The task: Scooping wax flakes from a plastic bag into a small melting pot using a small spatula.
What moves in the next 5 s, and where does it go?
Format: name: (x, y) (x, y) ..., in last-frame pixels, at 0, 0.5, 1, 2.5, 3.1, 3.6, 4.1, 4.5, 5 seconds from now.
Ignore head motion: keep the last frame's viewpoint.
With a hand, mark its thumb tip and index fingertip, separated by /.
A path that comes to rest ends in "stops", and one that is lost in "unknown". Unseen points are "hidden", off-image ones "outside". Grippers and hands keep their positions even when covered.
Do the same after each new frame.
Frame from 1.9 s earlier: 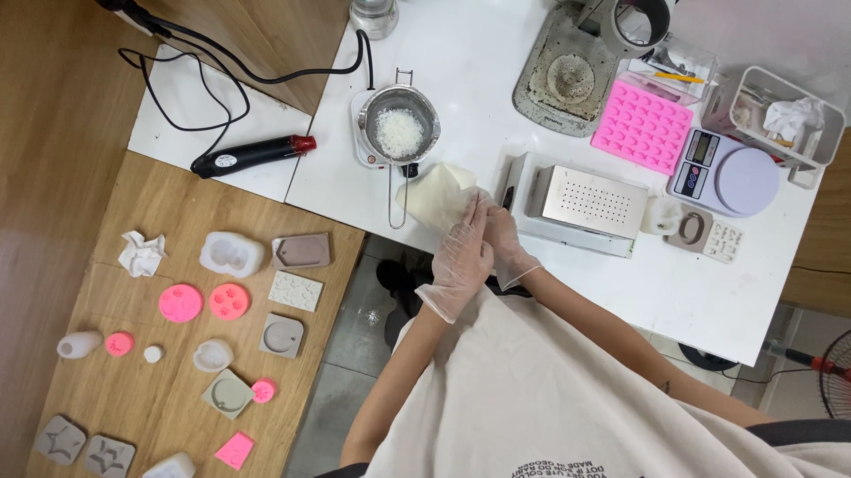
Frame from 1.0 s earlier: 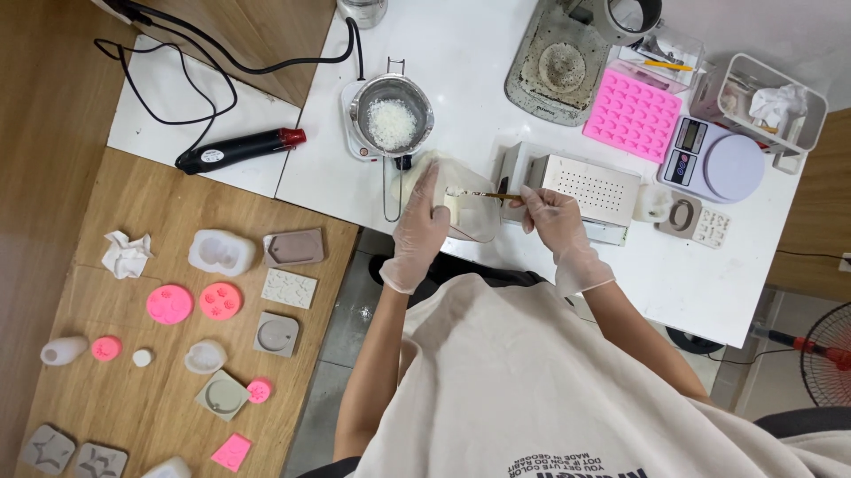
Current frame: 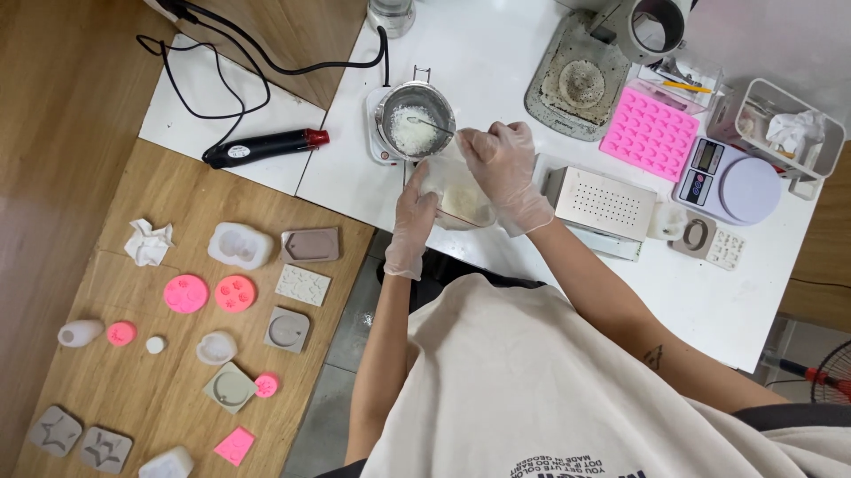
clear plastic bag of wax flakes: (459, 195) (472, 201) (459, 192) (459, 196) (462, 202) (468, 209) (446, 207) (456, 209) (469, 213)
small gold spoon spatula: (440, 129) (507, 202) hidden (492, 152) (460, 144) (479, 199) (478, 203) (478, 205) (496, 203)
left hand: (432, 199)/(428, 160) (460, 213)/(459, 161) (493, 236)/(501, 189) (429, 203)/(426, 160) (435, 205)/(431, 164) (457, 222)/(454, 168) (481, 241)/(482, 193) (473, 237)/(474, 188) (449, 220)/(446, 172)
right hand: (465, 135)/(467, 137) (531, 204)/(536, 215) (489, 209)/(499, 223) (524, 147)/(518, 168) (487, 151)/(490, 157) (494, 202)/(497, 201) (476, 202)/(478, 220) (493, 203)/(490, 218) (525, 200)/(519, 213)

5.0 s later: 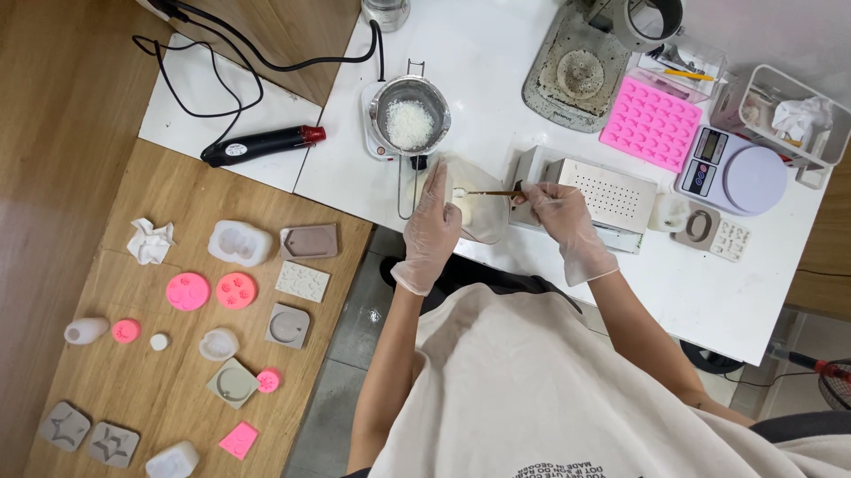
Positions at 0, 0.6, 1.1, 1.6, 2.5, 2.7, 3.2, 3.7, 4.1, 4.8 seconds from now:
clear plastic bag of wax flakes: (468, 202) (455, 189) (456, 187) (458, 203) (452, 199) (459, 202) (453, 194) (452, 194) (459, 197) (450, 195)
small gold spoon spatula: (495, 193) (493, 148) (448, 106) (479, 195) (478, 207) (488, 206) (488, 172) (444, 123) (491, 190) (494, 204)
left hand: (449, 210)/(444, 162) (427, 190)/(420, 151) (428, 187)/(422, 149) (437, 211)/(432, 163) (461, 229)/(463, 183) (455, 223)/(456, 176) (423, 197)/(417, 159) (422, 194)/(417, 158) (430, 199)/(422, 160) (467, 233)/(469, 192)
right hand: (524, 188)/(518, 202) (527, 142)/(520, 164) (467, 106)/(473, 111) (498, 193)/(504, 192) (486, 206)/(483, 211) (505, 205)/(500, 215) (521, 169)/(514, 190) (467, 128)/(473, 131) (511, 188)/(521, 203) (471, 221)/(475, 213)

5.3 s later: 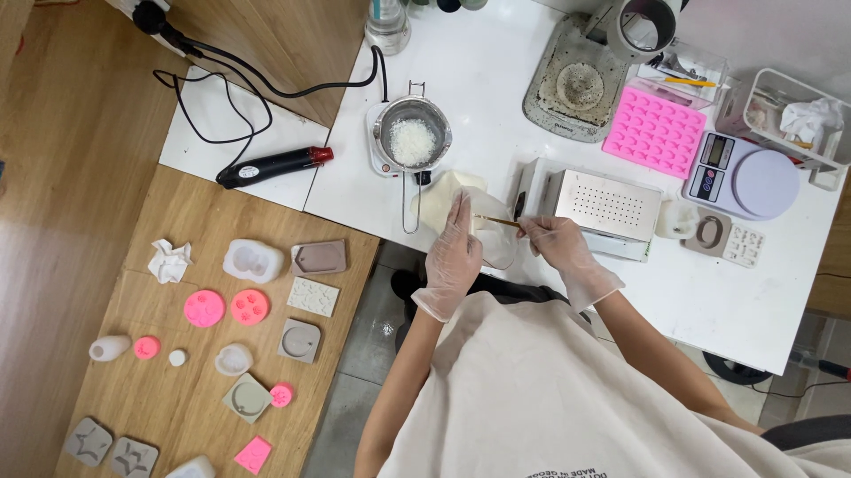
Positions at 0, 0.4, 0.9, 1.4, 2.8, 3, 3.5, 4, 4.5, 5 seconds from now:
clear plastic bag of wax flakes: (464, 212) (466, 207) (458, 203) (460, 207) (455, 208) (461, 209) (472, 215) (473, 197) stops
small gold spoon spatula: (500, 220) (495, 203) (456, 119) (490, 184) (477, 217) (480, 215) (499, 205) (498, 149) (466, 113) (459, 112)
left hand: (466, 239)/(466, 196) (440, 215)/(431, 172) (431, 203)/(421, 167) (433, 213)/(423, 174) (465, 240)/(464, 199) (459, 237)/(460, 193) (448, 224)/(444, 180) (444, 198)/(439, 156) (446, 200)/(441, 160) (455, 214)/(453, 168)
right hand: (523, 223)/(518, 237) (523, 208)/(519, 222) (478, 126)/(480, 132) (513, 188)/(516, 200) (487, 217)/(486, 216) (499, 218)/(497, 218) (530, 209)/(525, 219) (530, 151)/(525, 167) (491, 116)/(498, 121) (484, 119)/(485, 124)

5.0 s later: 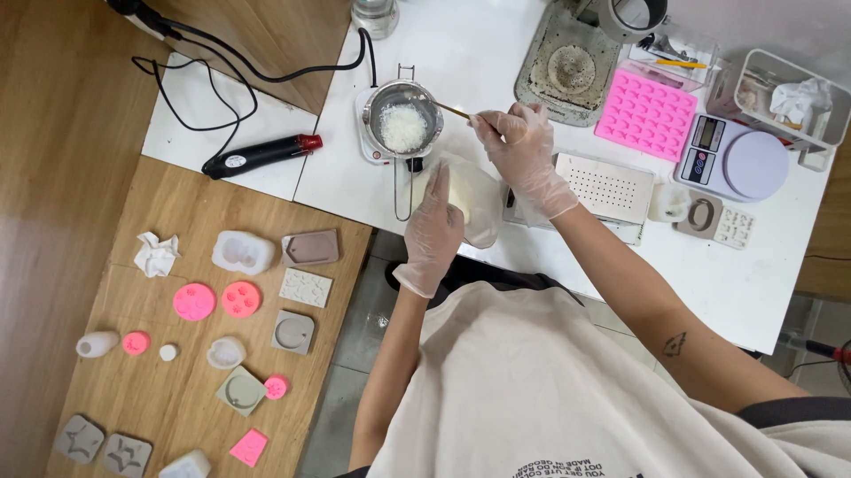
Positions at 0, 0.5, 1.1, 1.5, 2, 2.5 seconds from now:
clear plastic bag of wax flakes: (465, 200) (451, 213) (449, 215) (447, 218) (451, 218) (460, 224)
small gold spoon spatula: (451, 109) (428, 127) (421, 115) (412, 126) (410, 131) (406, 133)
left hand: (447, 211)/(445, 164) (439, 246)/(437, 198) (437, 254)/(432, 207) (436, 260)/(440, 211) (448, 260)/(447, 215) (487, 259)/(468, 214)
right hand: (476, 115)/(476, 121) (441, 124)/(442, 118) (435, 104)/(425, 102) (424, 105)/(420, 112) (421, 105)/(412, 116) (424, 102)/(419, 113)

